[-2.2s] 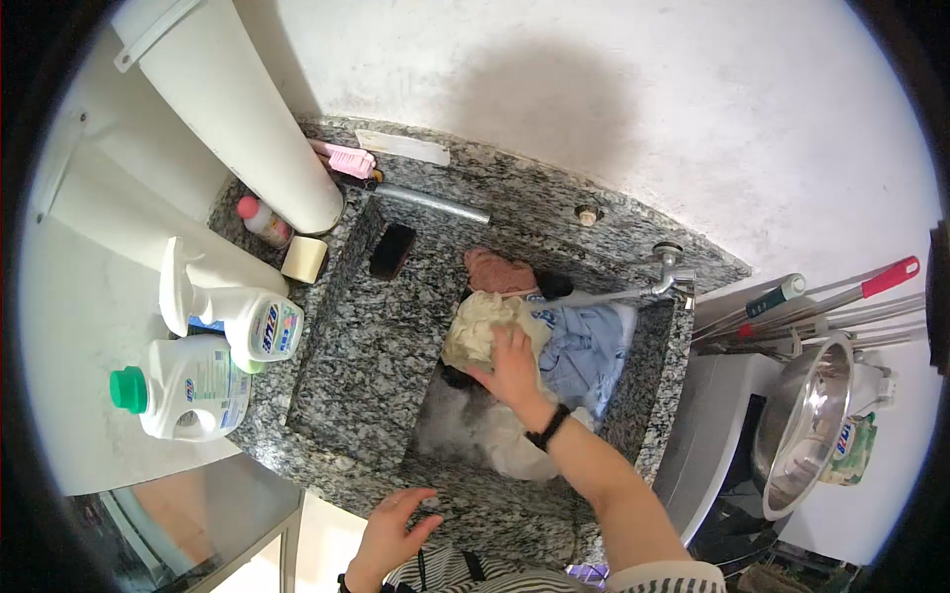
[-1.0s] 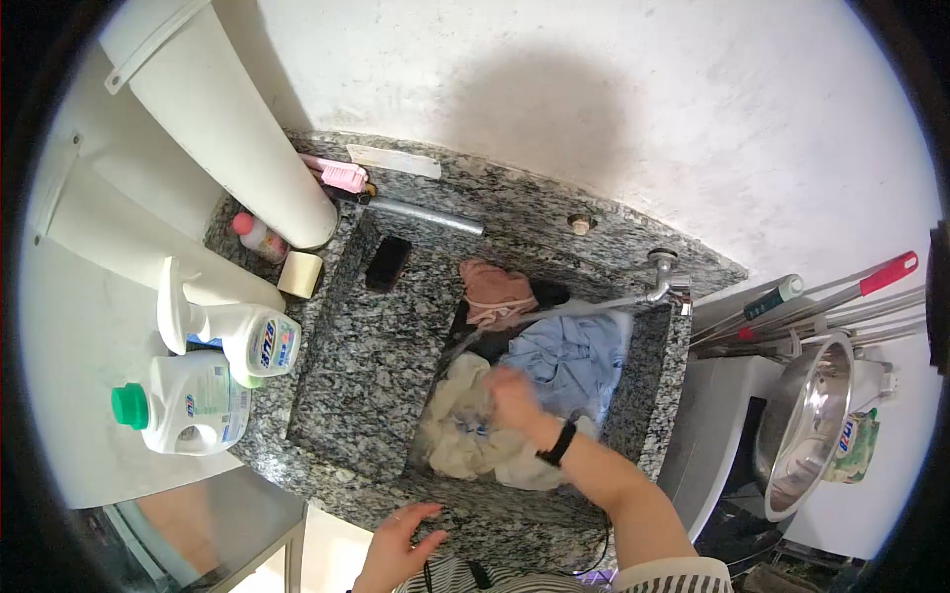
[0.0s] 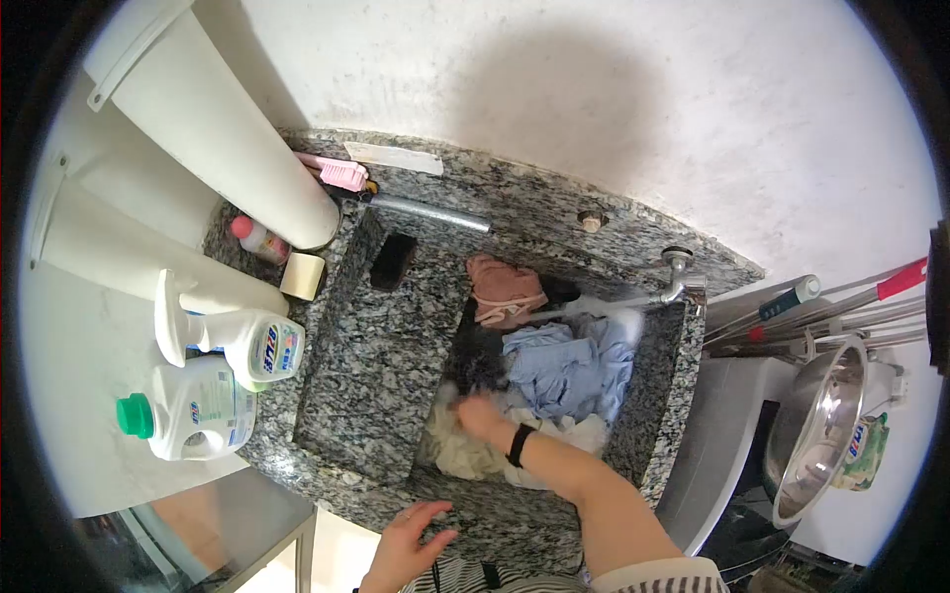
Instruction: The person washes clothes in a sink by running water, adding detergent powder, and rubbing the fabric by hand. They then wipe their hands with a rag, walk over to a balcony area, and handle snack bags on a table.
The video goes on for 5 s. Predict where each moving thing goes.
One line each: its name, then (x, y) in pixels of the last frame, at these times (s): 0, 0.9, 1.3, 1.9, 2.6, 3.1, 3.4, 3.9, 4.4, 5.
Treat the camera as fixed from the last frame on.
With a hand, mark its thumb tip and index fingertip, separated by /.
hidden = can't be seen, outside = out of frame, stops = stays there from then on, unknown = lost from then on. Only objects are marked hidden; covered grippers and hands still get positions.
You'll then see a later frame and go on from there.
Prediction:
cream garment: (465, 442) (502, 452) stops
left hand: (456, 530)/(447, 504) (572, 291)/(564, 285) (609, 305)/(612, 309) (548, 308)/(549, 316) (496, 342)/(503, 341) (489, 357)/(495, 356) (542, 331)/(545, 331) (569, 311)/(571, 308) (646, 511)/(651, 472) (654, 507)/(651, 489)
right hand: (472, 424)/(458, 404) (576, 292)/(581, 295) (601, 295)/(583, 299) (558, 302)/(557, 297) (549, 287)/(548, 291) (559, 296)/(559, 297) (611, 346)/(612, 334) (686, 380)/(681, 370) (666, 398)/(664, 393) (658, 415)/(656, 414)

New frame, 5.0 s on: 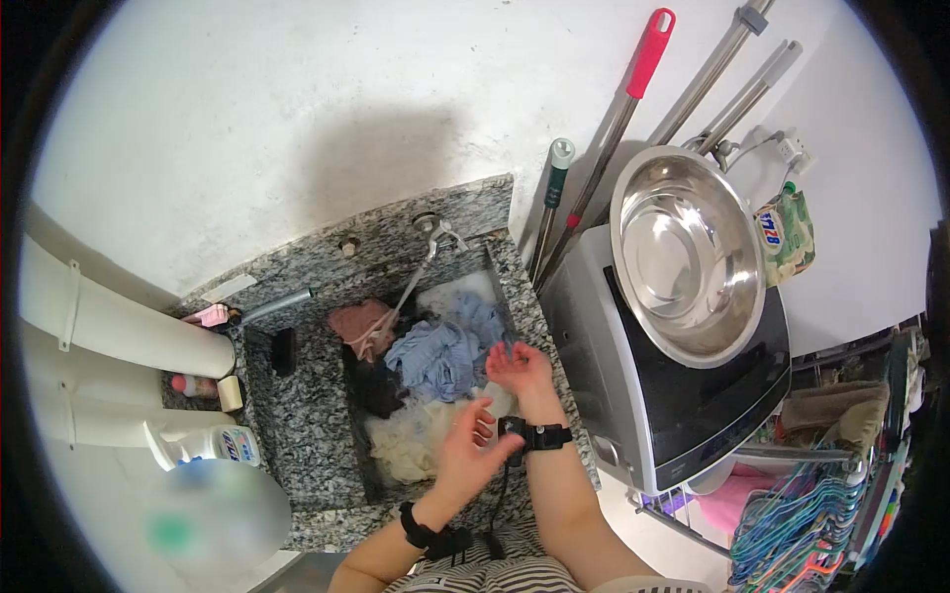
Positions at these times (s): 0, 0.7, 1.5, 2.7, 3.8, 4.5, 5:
olive green rag: hidden hidden hidden (831, 502) outside outside outside
left hand: (499, 419)/(489, 406) (407, 320)/(414, 318) (395, 315)/(394, 307) (582, 574)/(588, 533) outside/(619, 572) outside outside
right hand: (517, 342)/(514, 343) (520, 353)/(518, 354) (523, 370)/(516, 368) (853, 495)/(856, 486) (728, 473)/(724, 482) (803, 585)/outside (826, 518)/(827, 529)

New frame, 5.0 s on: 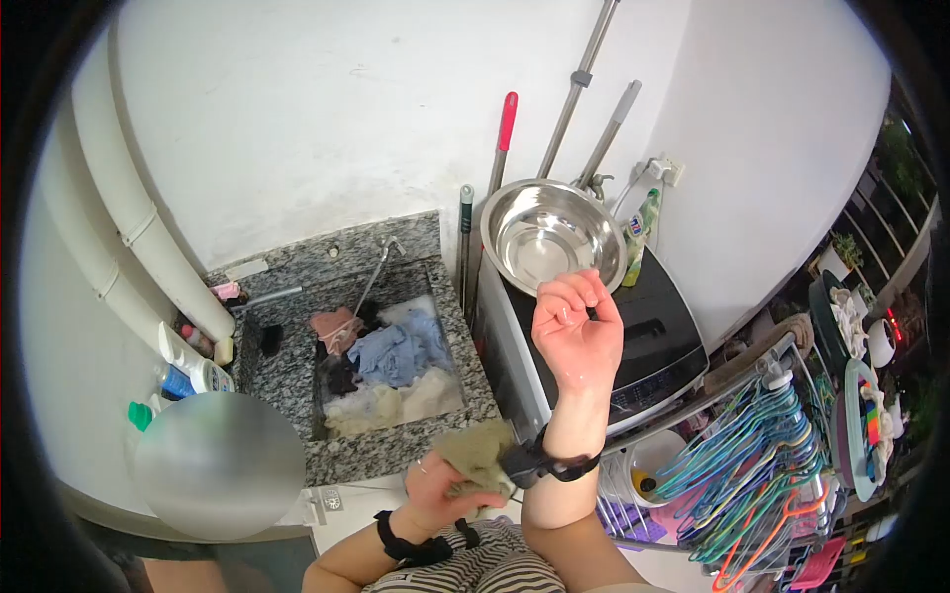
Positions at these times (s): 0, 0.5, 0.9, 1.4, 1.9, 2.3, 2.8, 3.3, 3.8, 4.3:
olive green rag: (478, 454) (507, 416) (483, 437) (509, 406) (369, 385) (371, 313) (361, 310) (363, 312) (361, 310) (369, 302)
left hand: (505, 495)/(477, 468) (522, 472)/(534, 462) (482, 458)/(488, 447) (504, 427)/(508, 400) (351, 361)/(356, 349) (338, 371)/(342, 370) (309, 398)/(314, 396) (313, 406)/(317, 405) (314, 408)/(319, 405) (324, 393)/(334, 393)
right hand: (599, 274)/(603, 278) (604, 267)/(607, 277) (642, 265)/(638, 268) (533, 268)/(533, 265) (382, 361)/(376, 355) (383, 301)/(376, 300) (375, 292)/(370, 293) (373, 293)/(370, 295) (369, 294)/(369, 288) (382, 293)/(382, 286)

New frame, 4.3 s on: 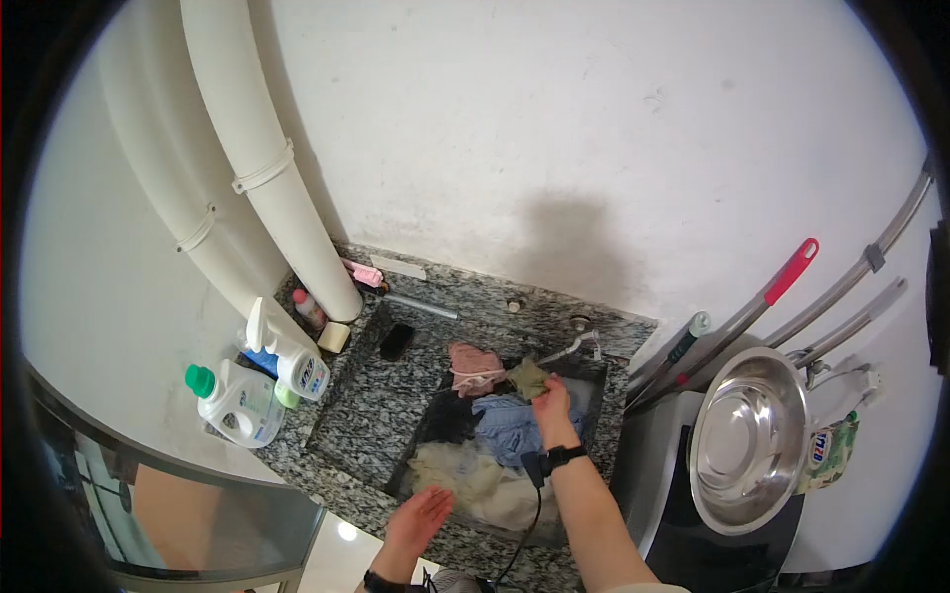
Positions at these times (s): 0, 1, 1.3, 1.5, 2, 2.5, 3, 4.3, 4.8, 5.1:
olive green rag: (527, 378) (482, 465) (470, 471) (480, 460) (490, 468) (487, 475) (485, 487) (507, 504) (484, 514) (526, 579)
left hand: (425, 489)/(436, 484) (478, 459)/(486, 457) (464, 460)/(476, 460) (467, 455)/(487, 454) (493, 470)/(495, 478) (486, 471)/(492, 472) (472, 483)/(483, 496) (486, 491)/(491, 479) (485, 516)/(505, 502) (495, 559)/(516, 551)
right hand: (546, 376)/(550, 368) (593, 356)/(607, 347) (578, 356)/(589, 344) (538, 400)/(529, 392) (482, 430)/(477, 430) (486, 442)/(486, 433) (497, 434)/(480, 441) (541, 514)/(550, 499) (525, 537)/(536, 521) (615, 561)/(615, 551)

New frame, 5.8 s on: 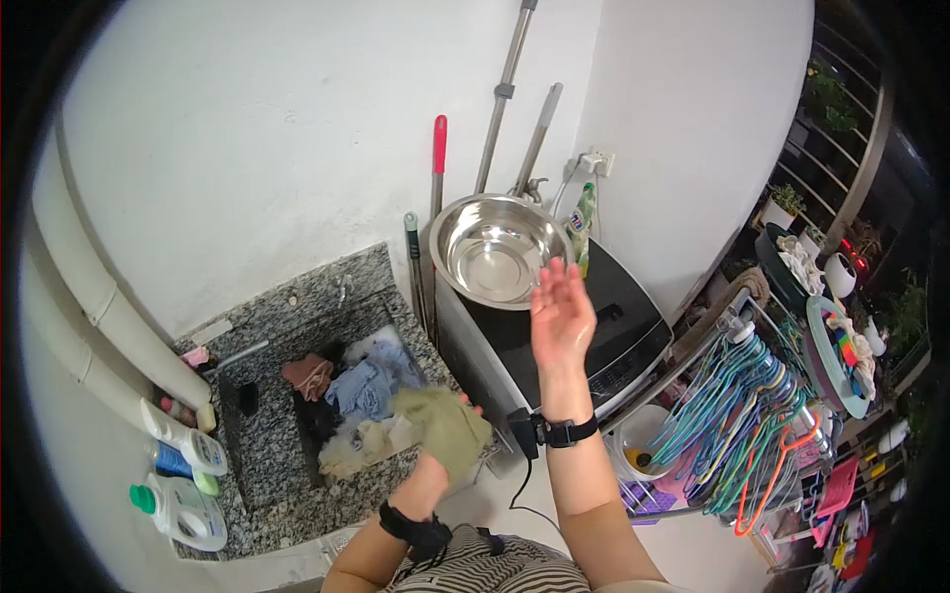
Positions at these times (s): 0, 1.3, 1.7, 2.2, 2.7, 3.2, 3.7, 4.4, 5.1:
olive green rag: (444, 424) (484, 433) (483, 432) (520, 467) (463, 420) (538, 422) (562, 412) (651, 423) (534, 464)
left hand: (450, 401)/(462, 387) (511, 463)/(513, 443) (497, 461)/(501, 438) (534, 492)/(531, 472) (423, 401)/(448, 388) (512, 440)/(532, 405) (518, 419)/(536, 401) (548, 381)/(572, 355) (547, 400)/(548, 367)
right hand: (574, 277)/(568, 266) (599, 323)/(598, 327) (642, 325)/(639, 324) (638, 305)/(631, 295) (602, 310)/(602, 303) (523, 339)/(528, 331) (545, 391)/(528, 381) (625, 389)/(577, 360) (583, 390)/(540, 380)

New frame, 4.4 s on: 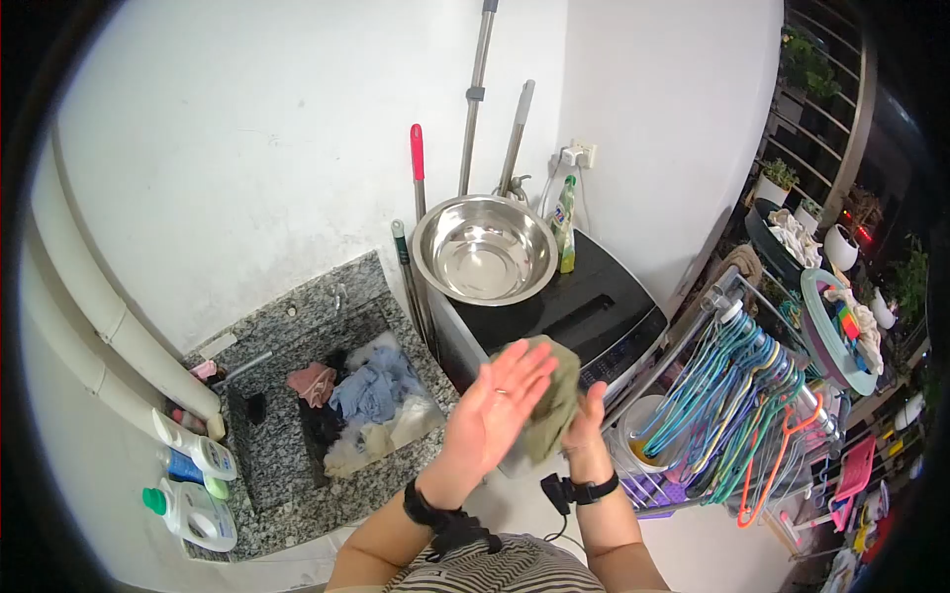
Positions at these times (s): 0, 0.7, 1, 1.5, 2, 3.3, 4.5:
olive green rag: (549, 397) (465, 443) (449, 456) (527, 419) (752, 412) (906, 424) hidden
left hand: (498, 367)/(526, 341) (518, 390)/(516, 356) (543, 429)/(544, 394) (477, 376)/(512, 392) (609, 371)/(614, 375) unknown
right hand: (592, 375)/(544, 348) (551, 378)/(510, 370) (549, 387)/(525, 380) (501, 433)/(489, 429) (670, 419)/(671, 401) outside unknown

